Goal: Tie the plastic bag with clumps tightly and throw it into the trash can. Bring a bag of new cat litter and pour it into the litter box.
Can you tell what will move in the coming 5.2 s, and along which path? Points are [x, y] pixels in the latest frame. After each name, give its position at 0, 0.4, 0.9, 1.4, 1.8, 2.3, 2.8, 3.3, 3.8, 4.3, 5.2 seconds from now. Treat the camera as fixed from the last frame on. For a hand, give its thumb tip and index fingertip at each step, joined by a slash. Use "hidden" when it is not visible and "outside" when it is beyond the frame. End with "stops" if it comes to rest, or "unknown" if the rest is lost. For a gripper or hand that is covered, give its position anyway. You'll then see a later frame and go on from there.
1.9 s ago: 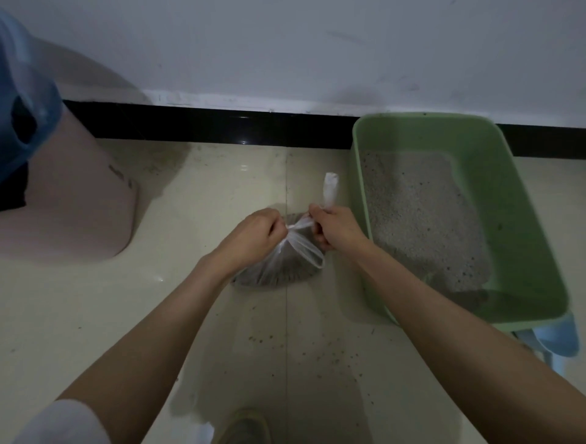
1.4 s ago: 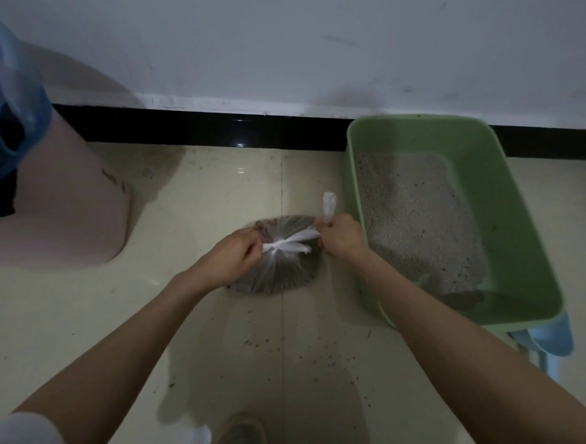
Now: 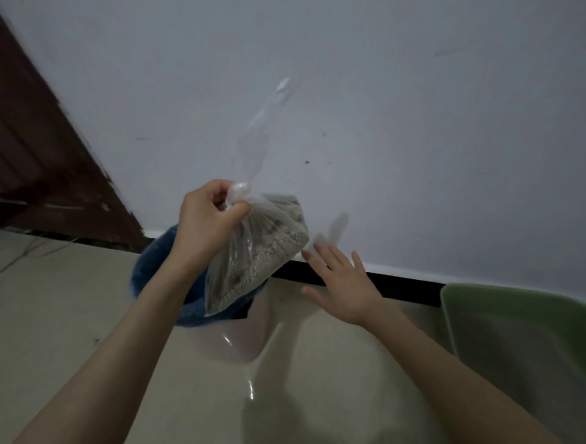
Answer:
clear plastic bag of litter clumps: [255, 243] [183, 247] [214, 281] [219, 278] [220, 274] stops
left hand: [246, 203]/[250, 195] [181, 205]/[181, 209] [214, 265]/[205, 271] [215, 262]/[213, 263] [330, 282]/[331, 251] outside/[519, 125] unknown
right hand: [301, 285]/[303, 247] [220, 293]/[226, 260] [221, 292]/[225, 261] [223, 294]/[228, 267] [358, 297]/[359, 257] outside unknown

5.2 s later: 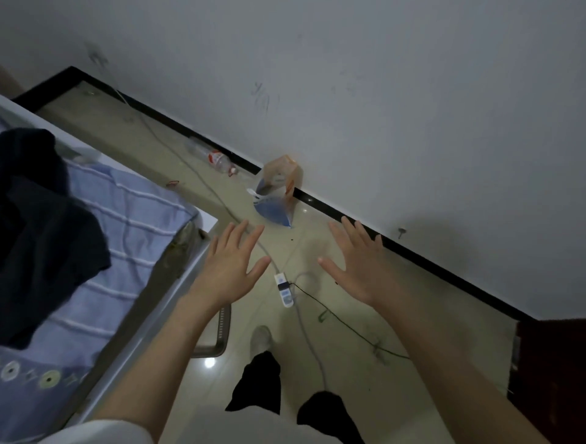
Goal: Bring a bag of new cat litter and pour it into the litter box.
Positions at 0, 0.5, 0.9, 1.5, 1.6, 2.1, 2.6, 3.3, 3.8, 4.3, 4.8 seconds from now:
blue, white and orange cat litter bag: [277, 192] [277, 192] [277, 192] [275, 194] [275, 193] [280, 183] [306, 187] [423, 290] outside outside outside
left hand: [268, 254]/[260, 219] [284, 171]/[270, 155] [283, 153]/[269, 150] [255, 190]/[256, 188] [256, 190]/[257, 189] [257, 177]/[258, 175] [278, 149]/[281, 146] [445, 239]/[449, 240] outside outside unknown
right hand: [320, 255]/[331, 217] [317, 161]/[321, 139] [311, 136]/[308, 124] [285, 162]/[286, 168] [284, 164]/[285, 170] [297, 152]/[297, 155] [344, 156]/[338, 161] [506, 330]/[490, 326] outside outside unknown

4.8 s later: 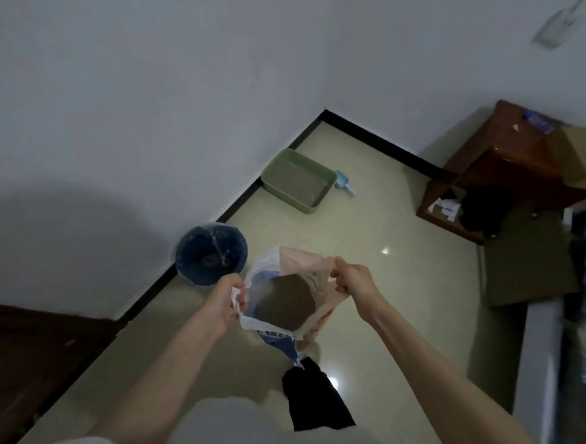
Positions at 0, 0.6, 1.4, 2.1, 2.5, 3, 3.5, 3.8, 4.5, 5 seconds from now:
blue, white and orange cat litter bag: [288, 302] [381, 178] [372, 161] [357, 183] [356, 189] [361, 189] [357, 196] [357, 197] [360, 196] [359, 184]
left hand: [244, 290]/[241, 289] [347, 184]/[352, 179] [361, 173]/[361, 175] [345, 197]/[345, 200] [370, 216]/[361, 205] [365, 198]/[367, 203] [367, 192]/[365, 196] [374, 194]/[373, 197] [362, 170]/[368, 174] [342, 150]/[347, 152]
right hand: [338, 257]/[330, 275] [409, 159]/[405, 168] [385, 153]/[388, 162] [369, 172]/[368, 176] [374, 180]/[373, 182] [378, 213]/[378, 209] [354, 225]/[360, 214] [353, 222]/[359, 213] [369, 204]/[370, 209] [378, 180]/[378, 187]

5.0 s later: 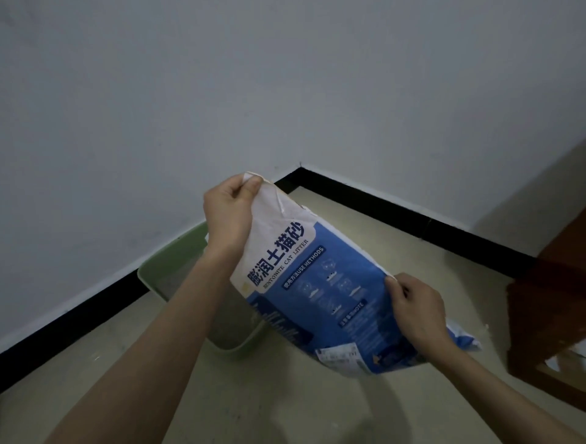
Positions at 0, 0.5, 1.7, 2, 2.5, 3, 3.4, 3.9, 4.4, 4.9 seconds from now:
blue, white and orange cat litter bag: [325, 288] [306, 296] [314, 317] [317, 311] [327, 291] [323, 297] [322, 300] [315, 305] [305, 291] [273, 277]
left hand: [256, 177]/[268, 182] [225, 215]/[232, 220] [313, 269]/[314, 273] [311, 255]/[314, 263] [306, 223]/[315, 222] [297, 228]/[305, 230] [286, 236]/[293, 237] [275, 237]/[286, 236] [272, 225]/[283, 223] [249, 212]/[259, 211]
right hand: [390, 276]/[392, 298] [360, 273]/[362, 291] [355, 301]/[362, 322] [358, 283]/[365, 309] [362, 247]/[369, 275] [351, 250]/[364, 275] [342, 246]/[360, 268] [331, 243]/[352, 267] [327, 237]/[344, 266] [296, 234]/[303, 255]

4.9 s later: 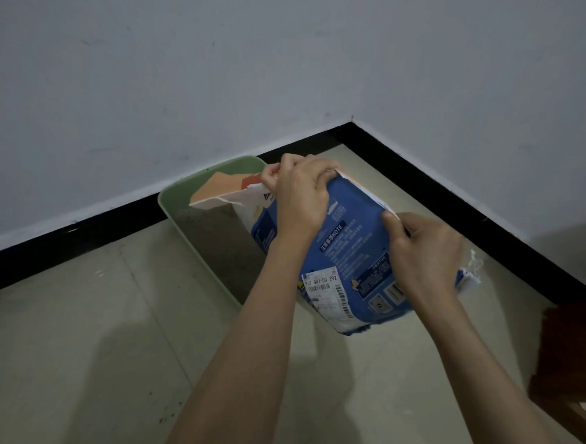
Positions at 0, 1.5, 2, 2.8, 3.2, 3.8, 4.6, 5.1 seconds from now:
blue, white and orange cat litter bag: [341, 252] [369, 324] [351, 320] [363, 317] [368, 321] [435, 331] [488, 374] [529, 360]
left hand: [330, 162]/[341, 164] [384, 263]/[390, 263] [270, 217]/[273, 216] [344, 226]/[342, 202] [302, 243]/[307, 206] [403, 230]/[406, 237] [515, 314]/[534, 319] [511, 333]/[519, 315]
right hand: [389, 206]/[386, 234] [387, 269]/[387, 258] [324, 244]/[325, 231] [385, 250]/[371, 242] [405, 280]/[398, 263] [505, 279]/[496, 278] [563, 329]/[548, 280] [548, 321]/[528, 301]

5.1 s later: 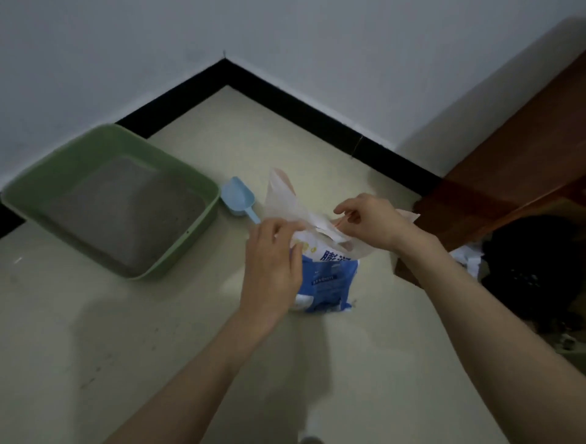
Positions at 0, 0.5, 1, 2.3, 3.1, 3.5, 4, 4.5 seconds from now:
blue, white and orange cat litter bag: [319, 256] [312, 247] [325, 357] hidden hidden hidden hidden hidden
left hand: [293, 242]/[299, 227] [351, 249]/[358, 249] [225, 406]/[238, 413] unknown
right hand: [337, 222]/[332, 211] [363, 255]/[359, 262] [382, 260]/[405, 297] unknown

